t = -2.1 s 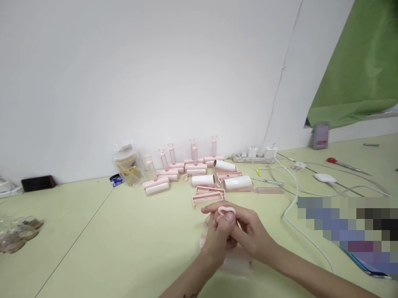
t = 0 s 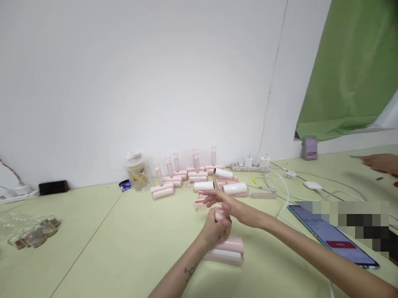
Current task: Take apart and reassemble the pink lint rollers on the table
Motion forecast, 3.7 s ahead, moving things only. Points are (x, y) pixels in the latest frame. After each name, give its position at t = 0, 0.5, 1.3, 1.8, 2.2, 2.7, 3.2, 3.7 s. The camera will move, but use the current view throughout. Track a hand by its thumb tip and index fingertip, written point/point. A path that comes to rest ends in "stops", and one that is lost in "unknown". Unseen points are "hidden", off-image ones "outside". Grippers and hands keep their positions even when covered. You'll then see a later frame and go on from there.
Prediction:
assembled pink lint roller: (225, 245) (169, 209) (171, 200) (182, 194) stops
white lint roll: (203, 186) (203, 186) (203, 186) (220, 191) (213, 195) (214, 196) (215, 208) (217, 233)
pink roller housing frame: (200, 204) (200, 204) (200, 204) (216, 219) (225, 210) stops
small pink heart-shaped cap: (188, 184) (188, 184) (191, 185) (194, 194) (223, 196) (239, 218) (240, 217) (240, 215)
left hand: (230, 222)/(224, 230) (170, 184)/(174, 186) (167, 175)/(165, 172) unknown
right hand: (216, 206)/(203, 195) (216, 192)/(213, 192) (191, 192)/(190, 187) (195, 203)/(194, 198) (225, 198)/(219, 197) (248, 219)/(238, 216) (231, 192)/(222, 190) (221, 222)/(207, 245)

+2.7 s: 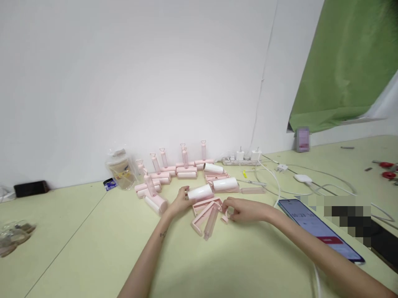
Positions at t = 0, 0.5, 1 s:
white lint roll: (200, 194) (196, 208) (194, 238)
left hand: (197, 199)/(192, 188) (191, 185)/(191, 192) (197, 206)/(189, 212)
right hand: (234, 217)/(224, 214) (216, 190)/(207, 187) (205, 222)/(188, 248)

